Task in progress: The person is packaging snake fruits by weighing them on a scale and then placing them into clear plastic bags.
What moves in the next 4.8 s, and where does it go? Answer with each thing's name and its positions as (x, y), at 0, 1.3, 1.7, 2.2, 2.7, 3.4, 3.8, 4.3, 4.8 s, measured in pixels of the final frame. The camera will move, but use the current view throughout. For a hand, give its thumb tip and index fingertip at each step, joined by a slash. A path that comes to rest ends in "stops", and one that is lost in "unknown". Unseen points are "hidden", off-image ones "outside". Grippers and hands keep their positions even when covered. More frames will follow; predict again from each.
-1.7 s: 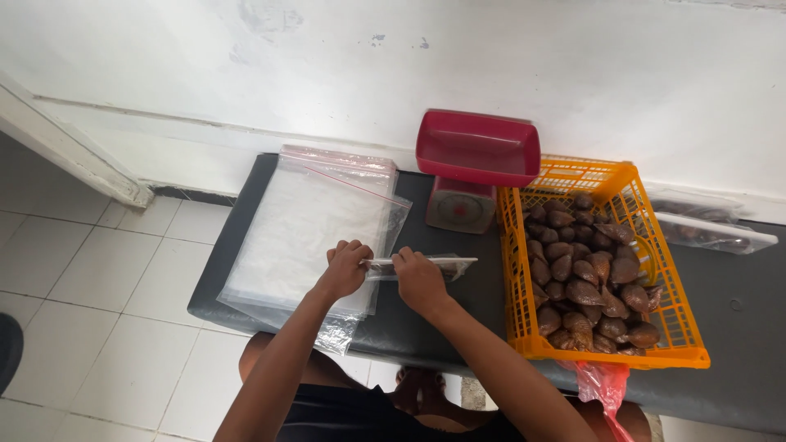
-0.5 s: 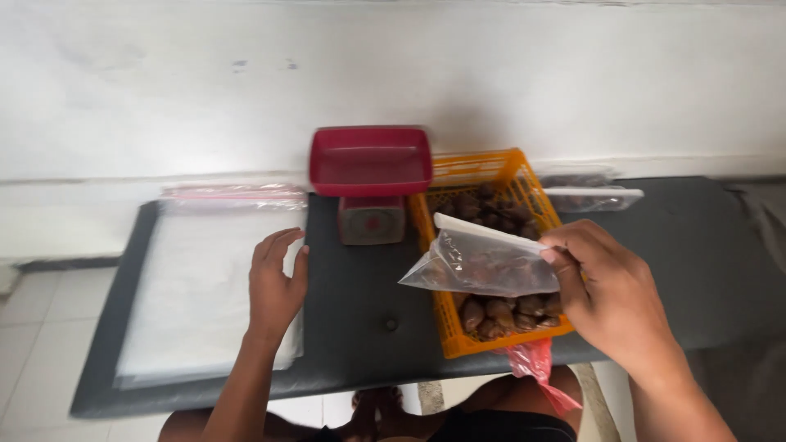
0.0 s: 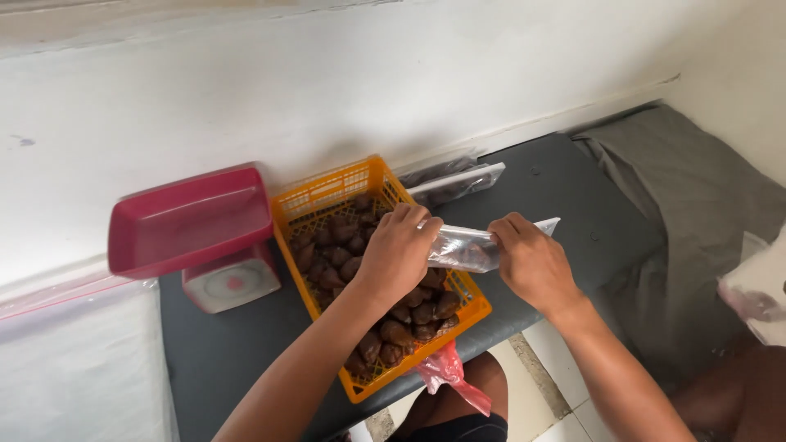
clear zip bag filled with snake fruits: (473, 248) (482, 181) (472, 176) (475, 187) stops
light brown snake fruit: hidden hidden hidden hidden hidden hidden hidden (322, 276) (207, 246)
left hand: (426, 241)/(435, 228) (473, 225)/(460, 224) (472, 223)/(459, 229) (472, 229)/(464, 228) (370, 270)/(378, 262) (303, 383)/(288, 366) (308, 389)/(286, 364) (306, 321)/(278, 285) (222, 252)/(193, 233)
right hand: (501, 234)/(494, 238) (469, 223)/(524, 189) (446, 204)/(509, 178) (468, 207)/(514, 194) (367, 255)/(366, 228) (344, 275)/(344, 256) (343, 271)/(340, 253) (322, 281)/(335, 267) (313, 270)/(326, 280)

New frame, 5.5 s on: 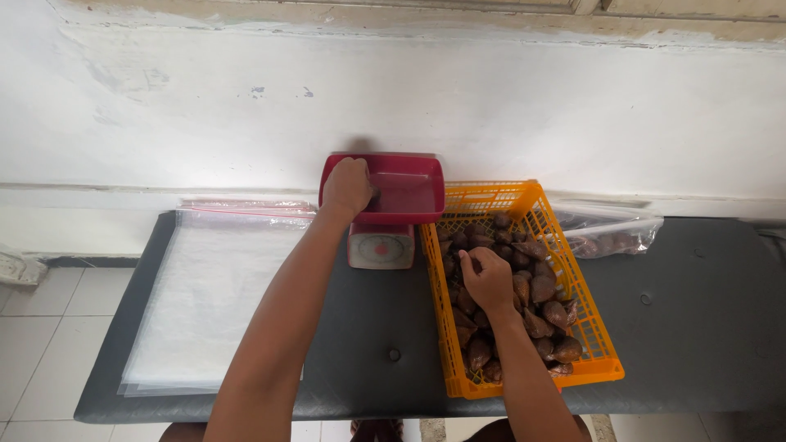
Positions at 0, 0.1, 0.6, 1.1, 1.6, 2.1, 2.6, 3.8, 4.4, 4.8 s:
dark round snake fruit: hidden hidden hidden hidden (499, 253) (477, 203) (404, 190) (385, 188) stops
left hand: (367, 187)/(366, 181) (365, 186)/(363, 181) (447, 265)/(452, 269) (453, 302)/(472, 299) (451, 304)/(469, 296) (371, 319)/(373, 307) (342, 250)/(348, 241) (402, 282)/(411, 288) (470, 275)/(482, 270) (463, 275)/(477, 275)
right hand: (462, 250)/(464, 262) (464, 250)/(467, 263) (496, 250)/(492, 247) (467, 278)/(476, 255) (488, 253)/(498, 241) (481, 207)/(488, 184) (398, 198)/(402, 179) (540, 226)/(530, 245) (562, 256)/(564, 251) (556, 258)/(555, 256)

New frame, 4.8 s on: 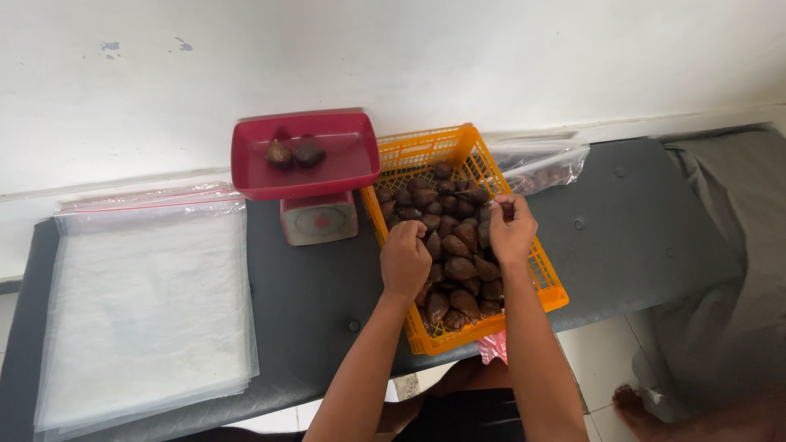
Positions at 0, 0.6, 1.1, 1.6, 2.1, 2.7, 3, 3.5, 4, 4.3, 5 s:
large pointed snake fruit: hidden hidden hidden hidden (482, 232) (473, 231) (455, 231) (442, 225) (414, 204) (308, 142) (342, 154)
left hand: (410, 236)/(424, 234) (405, 237)/(420, 234) (408, 234)/(421, 233) (408, 233)/(422, 231) (410, 233)/(422, 233) (448, 251)/(442, 228) (448, 246)/(442, 226) (440, 238)/(431, 227) (409, 218)/(401, 198) (305, 153)/(295, 140) (333, 154)/(312, 144)
right hand: (498, 202)/(498, 201) (457, 281)/(474, 217) (438, 237)/(446, 196) (483, 190)/(484, 200) (513, 246)/(520, 243) (497, 230)/(494, 224) (474, 228)/(472, 221) (484, 224)/(479, 221) (481, 223)/(477, 226) (477, 224)/(474, 226) (472, 228)/(469, 229)

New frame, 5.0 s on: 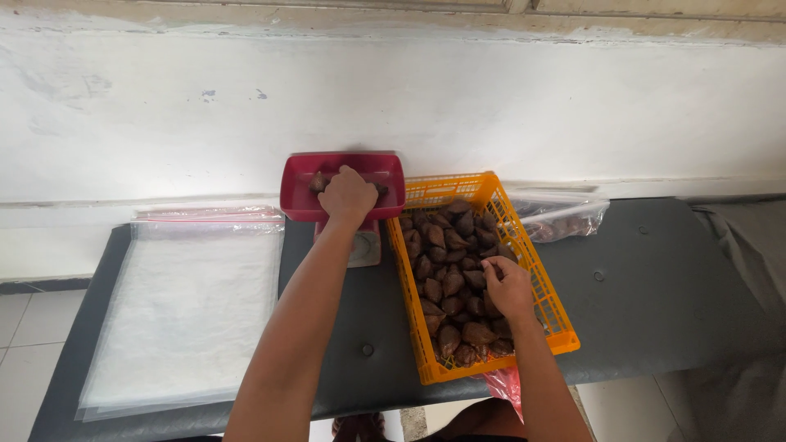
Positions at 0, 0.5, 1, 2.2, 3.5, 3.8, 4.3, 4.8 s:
plump brown snake fruit: hidden hidden hidden (476, 279) (456, 271) stops
left hand: (365, 187)/(348, 178) (435, 232)/(426, 251) (432, 262)/(435, 254) (419, 273)/(435, 259) (456, 283)/(446, 260) (454, 284)/(449, 260) (453, 284)/(450, 260) (461, 282)/(450, 260)
right hand: (485, 264)/(483, 265) (482, 266)/(478, 263) (488, 269)/(487, 262) (467, 285)/(466, 270) (460, 274)/(459, 260) (458, 274)/(460, 263) (458, 273)/(462, 265) (476, 261)/(470, 259)

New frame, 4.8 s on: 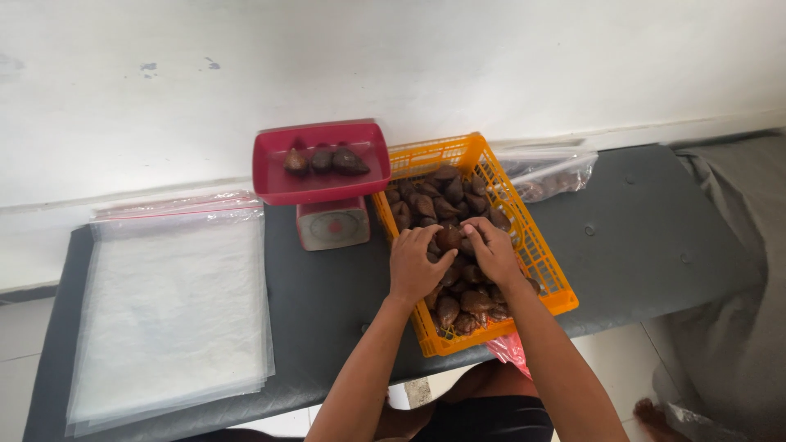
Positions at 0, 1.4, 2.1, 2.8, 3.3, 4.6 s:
plump brown snake fruit: (447, 238) (298, 179) stops
left hand: (454, 251)/(441, 229) (375, 186)/(368, 200) (432, 267)/(432, 260) (431, 266)/(433, 267) (431, 264)/(432, 263) (435, 284)/(428, 288)

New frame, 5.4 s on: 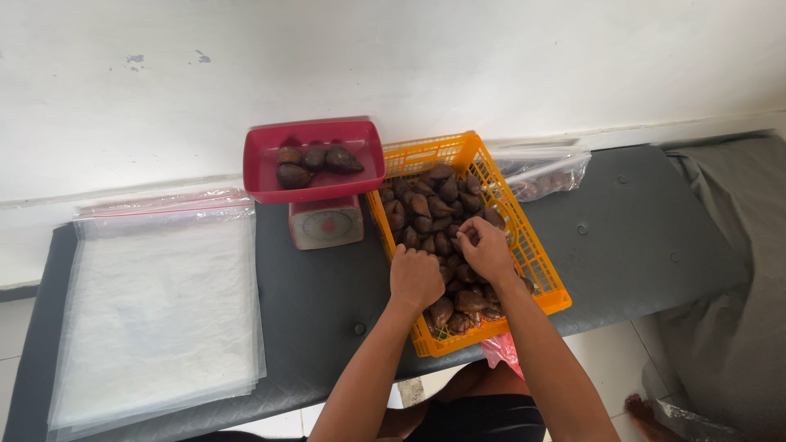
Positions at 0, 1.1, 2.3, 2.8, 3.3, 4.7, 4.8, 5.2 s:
brown teardrop snake fruit: hidden (447, 270) (449, 251) (446, 249) (417, 207) (321, 177) stops
left hand: (433, 273)/(428, 277) (428, 266)/(426, 267) (455, 267)/(433, 249) (447, 261)/(438, 243) (424, 212)/(415, 190) (239, 356)/(235, 344) (247, 374)/(232, 358) (242, 384)/(245, 368)
right hand: (457, 236)/(461, 234) (439, 295)/(441, 266) (457, 243)/(445, 240) (452, 240)/(441, 247) (464, 229)/(454, 242) (453, 238)/(453, 234) (441, 232)/(439, 230) (319, 293)/(318, 290)

